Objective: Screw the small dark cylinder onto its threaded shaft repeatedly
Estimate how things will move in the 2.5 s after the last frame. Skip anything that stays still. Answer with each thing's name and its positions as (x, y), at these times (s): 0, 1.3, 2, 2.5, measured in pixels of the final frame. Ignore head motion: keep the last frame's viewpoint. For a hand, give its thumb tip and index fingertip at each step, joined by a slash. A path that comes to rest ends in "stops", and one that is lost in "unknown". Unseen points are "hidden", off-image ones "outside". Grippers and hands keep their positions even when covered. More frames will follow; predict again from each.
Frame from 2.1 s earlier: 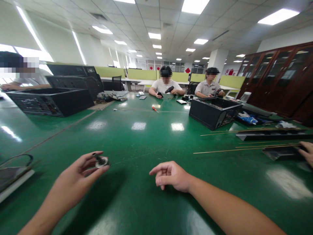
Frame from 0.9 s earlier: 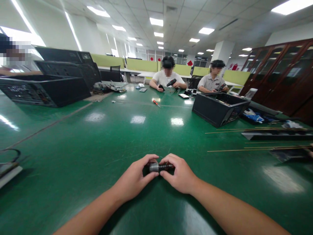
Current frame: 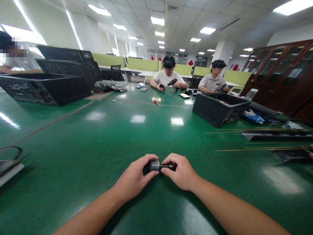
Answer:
right hand: (163, 170)/(161, 167) (163, 169)/(161, 168) (164, 168)/(163, 166) (166, 164)/(165, 163)

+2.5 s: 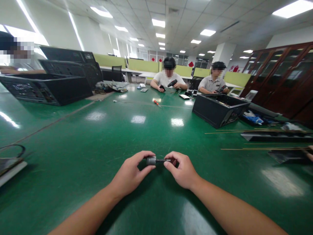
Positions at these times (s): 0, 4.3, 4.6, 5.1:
dark threaded shaft with metal cylinder: (157, 161) (114, 158) (161, 156) (160, 163)
left hand: (153, 166)/(154, 157) (123, 165)/(119, 152) (161, 162)/(164, 153) (158, 169)/(161, 160)
right hand: (166, 164)/(164, 162) (162, 167)/(162, 156) (169, 167)/(166, 151) (167, 169)/(163, 158)

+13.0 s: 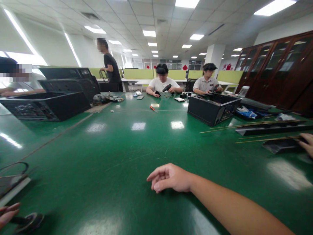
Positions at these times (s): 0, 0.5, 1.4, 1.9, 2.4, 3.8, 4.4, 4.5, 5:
right hand: (154, 192)/(147, 182) (155, 191)/(148, 182) (169, 168)/(164, 155) (162, 174)/(159, 166) (160, 175)/(158, 170) (161, 172)/(161, 171) (161, 170)/(161, 169) (162, 169)/(162, 168) (163, 167)/(163, 167)

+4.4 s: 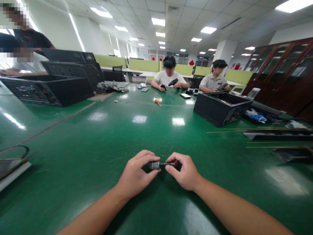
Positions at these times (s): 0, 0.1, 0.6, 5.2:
dark threaded shaft with metal cylinder: (160, 164) (160, 164) (159, 163) (98, 162)
left hand: (157, 167)/(160, 161) (157, 167)/(160, 160) (156, 166)/(158, 159) (115, 164)/(110, 156)
right hand: (167, 167)/(167, 167) (167, 167)/(167, 166) (169, 165)/(168, 164) (163, 173)/(155, 166)

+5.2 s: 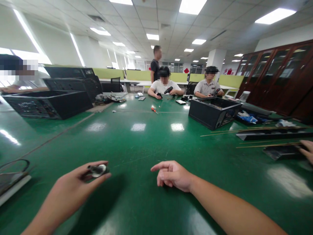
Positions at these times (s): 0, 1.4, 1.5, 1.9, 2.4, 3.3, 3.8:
dark threaded shaft with metal cylinder: (97, 170) (158, 172) (158, 172) (158, 171) (159, 172) (157, 170) (156, 167)
left hand: (113, 171)/(108, 165) (156, 177)/(158, 168) (156, 177)/(158, 168) (156, 177)/(158, 168) (156, 177)/(158, 168) (155, 174)/(156, 166) (152, 172)/(154, 163)
right hand: (158, 178)/(151, 171) (162, 177)/(159, 173) (162, 177)/(160, 174) (160, 174)/(159, 173) (161, 175)/(159, 174) (162, 172)/(161, 171) (163, 168)/(162, 169)

